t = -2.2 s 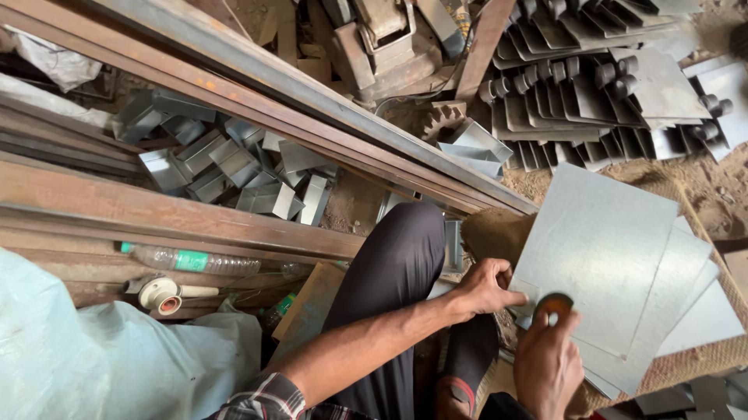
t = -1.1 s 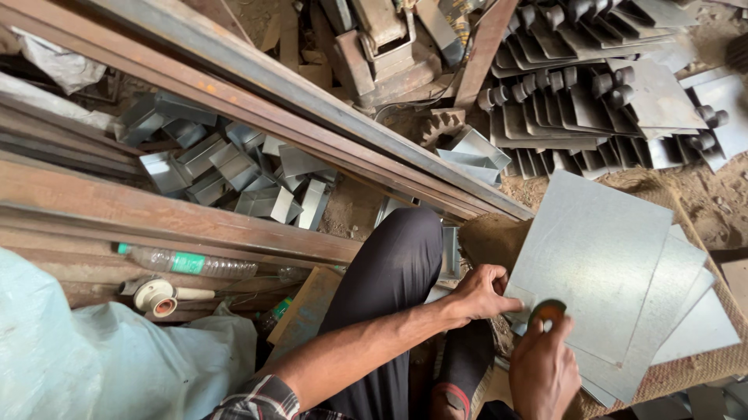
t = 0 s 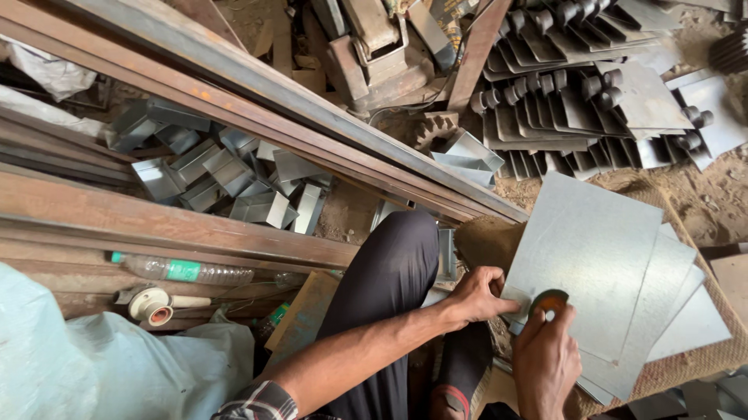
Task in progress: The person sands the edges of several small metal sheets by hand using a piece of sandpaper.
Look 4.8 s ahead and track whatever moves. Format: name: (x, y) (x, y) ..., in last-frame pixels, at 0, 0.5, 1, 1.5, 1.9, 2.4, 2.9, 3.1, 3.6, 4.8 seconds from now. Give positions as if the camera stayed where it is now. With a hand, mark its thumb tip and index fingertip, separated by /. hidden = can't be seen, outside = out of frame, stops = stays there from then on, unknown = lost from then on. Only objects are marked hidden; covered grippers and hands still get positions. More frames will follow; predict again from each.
broken green and orange abrasive disc: (548, 304) (555, 294) (559, 293) (556, 291) (547, 286) (561, 300) (558, 292) (570, 308) (573, 391) (589, 299)
small square metal piece: (515, 303) (519, 299) (522, 298) (514, 301) (509, 296) (524, 305) (521, 304) (520, 298) (517, 264) (502, 268)
galvanized metal sheet with scribed lines: (583, 265) (587, 261) (592, 256) (583, 260) (576, 258) (593, 264) (592, 266) (594, 263) (594, 246) (588, 287)
left hand: (518, 308)/(502, 299) (520, 305)/(503, 297) (524, 303)/(509, 297) (517, 306)/(499, 297) (515, 303)/(500, 296) (524, 306)/(512, 295) (522, 311)/(505, 303) (517, 306)/(505, 296) (515, 269)/(511, 262) (505, 273)/(500, 252)
right hand: (541, 310)/(553, 311) (546, 298)/(559, 300) (548, 303)/(568, 303) (543, 308)/(561, 309) (537, 300)/(556, 300) (550, 310)/(567, 312) (551, 300)/(564, 305) (579, 310)/(577, 317) (582, 393)/(581, 386) (590, 314)/(595, 322)

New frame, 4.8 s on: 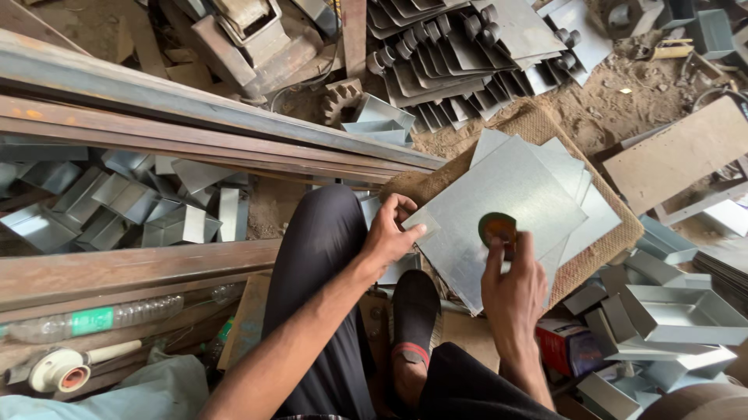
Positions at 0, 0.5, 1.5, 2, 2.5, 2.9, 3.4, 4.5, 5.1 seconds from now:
broken green and orange abrasive disc: (498, 230) (440, 213) (429, 204) (425, 197) (436, 206) (433, 210) (440, 227) (426, 201) (496, 196)
small square metal piece: (421, 224) (416, 228) (416, 230) (417, 227) (420, 224) (418, 223) (418, 228) (412, 219) (407, 205)
right hand: (501, 243)/(507, 248) (442, 228)/(448, 222) (429, 218)/(431, 207) (428, 213)/(430, 203) (436, 218)/(434, 201) (437, 224)/(432, 206) (440, 234)/(442, 222) (428, 214)/(430, 206) (485, 204)/(489, 197)

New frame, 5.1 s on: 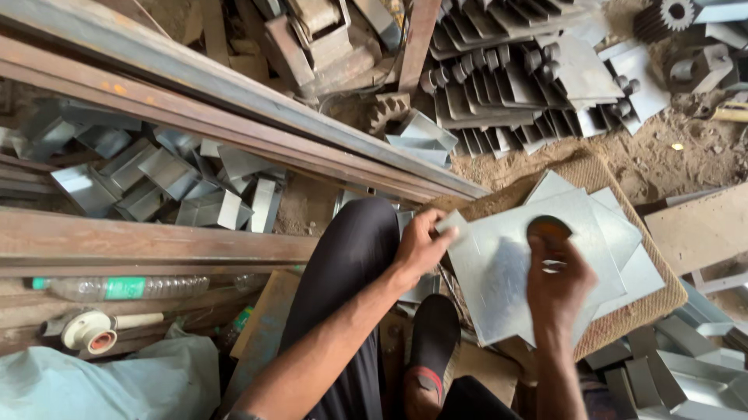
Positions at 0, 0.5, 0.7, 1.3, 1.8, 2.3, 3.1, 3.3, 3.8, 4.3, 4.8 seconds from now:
broken green and orange abrasive disc: (548, 234) (622, 290) (626, 317) (563, 325) (545, 341) (574, 341) (567, 302) (569, 302) (562, 303) (570, 300) (566, 294)
small square metal piece: (452, 226) (441, 226) (446, 217) (458, 231) (461, 234) (464, 232) (462, 235) (465, 240) (470, 244) stops
galvanized metal sheet with scribed lines: (534, 264) (536, 246) (547, 251) (545, 260) (545, 262) (551, 256) (552, 254) (552, 254) (549, 253) (556, 248) (554, 245)
left hand: (465, 241)/(456, 225) (441, 224)/(446, 224) (443, 217)/(449, 207) (458, 232)/(463, 230) (462, 236)/(464, 238) (466, 235)/(468, 236) (460, 236)/(459, 237) (459, 245)/(460, 240) (462, 249)/(465, 247) (463, 240)/(462, 231) (464, 241)/(472, 234)
right hand: (534, 240)/(540, 234) (612, 297)/(620, 297) (610, 319)/(619, 318) (556, 329)/(567, 320) (505, 343)/(555, 315) (529, 333)/(584, 321) (521, 305)/(575, 308) (523, 306)/(577, 310) (519, 305)/(572, 310) (525, 301)/(577, 308) (522, 297)/(572, 306)

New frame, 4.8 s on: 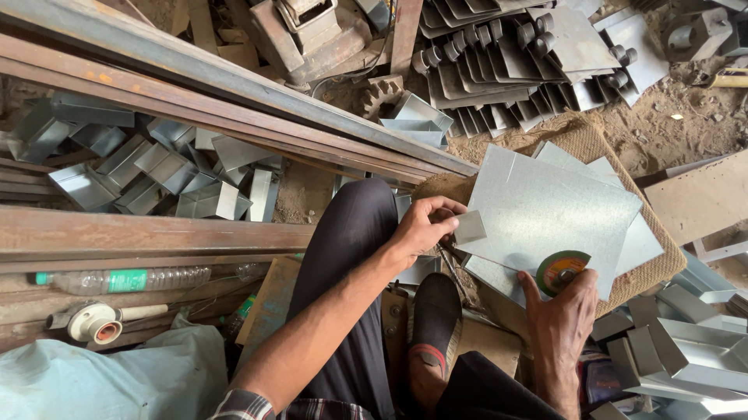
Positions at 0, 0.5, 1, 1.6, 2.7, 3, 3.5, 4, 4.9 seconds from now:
broken green and orange abrasive disc: (562, 271) (563, 270) (564, 270) (564, 270) (572, 278) (546, 266) (533, 275) (506, 262) (513, 265)
small square metal piece: (469, 228) (475, 231) (478, 236) (478, 237) (473, 247) (477, 256) (479, 261) (474, 260) (484, 258)
galvanized metal sheet with scribed lines: (548, 222) (551, 221) (554, 220) (556, 220) (551, 228) (554, 235) (556, 235) (547, 234) (559, 232)
left hand: (458, 224)/(466, 216) (468, 234)/(461, 224) (468, 231)/(463, 229) (467, 233)/(462, 227) (476, 243)/(464, 237) (478, 255)/(461, 246) (481, 262)/(469, 254) (481, 261)/(474, 250) (489, 259)/(470, 252)
right hand: (519, 276)/(570, 282) (522, 276)/(570, 281) (524, 276)/(572, 279) (526, 276)/(574, 279) (523, 283)/(568, 286) (542, 281)/(563, 274) (527, 290)/(569, 279) (500, 276)/(517, 265) (503, 277)/(519, 267)

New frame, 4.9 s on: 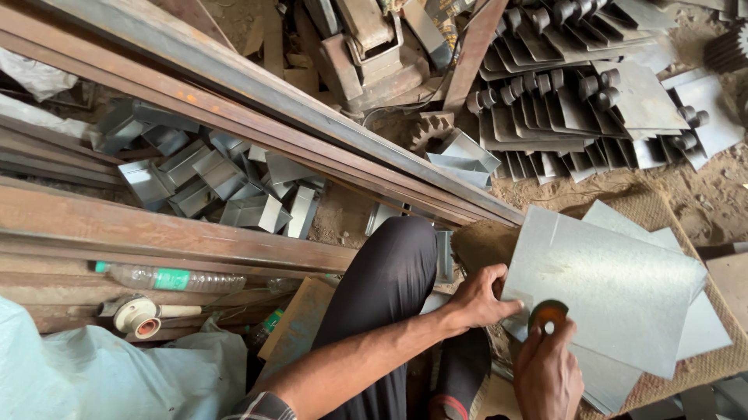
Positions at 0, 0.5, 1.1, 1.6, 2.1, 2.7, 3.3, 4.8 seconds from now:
broken green and orange abrasive disc: (548, 317) (544, 316) (542, 305) (544, 308) (542, 326) (539, 324) (544, 287) (545, 311)
right hand: (536, 329)/(554, 320) (535, 325)/(555, 321) (531, 316)/(551, 310) (533, 317)/(554, 311) (532, 337)/(553, 329) (531, 333)/(550, 325) (534, 297)/(550, 299) (534, 317)/(556, 315)

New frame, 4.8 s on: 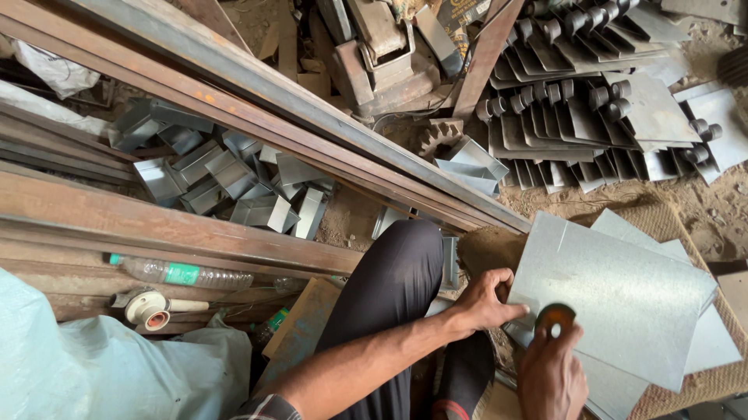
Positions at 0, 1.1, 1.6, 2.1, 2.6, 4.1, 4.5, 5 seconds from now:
broken green and orange abrasive disc: (555, 321) (556, 324) (557, 327) (559, 309) (555, 316) (558, 319) (561, 308) (590, 288)
small square metal piece: (522, 308) (524, 305) (525, 308) (523, 307) (520, 312) (527, 300) (527, 296) (516, 290)
galvanized metal sheet with scribed lines: (609, 300) (613, 299) (615, 300) (610, 299) (606, 304) (614, 286) (612, 282) (598, 278)
left hand: (526, 313)/(512, 300) (528, 309)/(514, 299) (529, 311)/(511, 299) (527, 311)/(513, 301) (527, 315)/(512, 302) (532, 300)/(520, 290) (531, 298)/(519, 288) (523, 291)/(510, 281)
right hand: (544, 327)/(566, 326) (545, 330)/(564, 329) (547, 334)/(567, 332) (549, 316)/(568, 314) (548, 321)/(566, 320) (546, 325)/(567, 325) (547, 317)/(571, 317) (575, 299)/(590, 297)

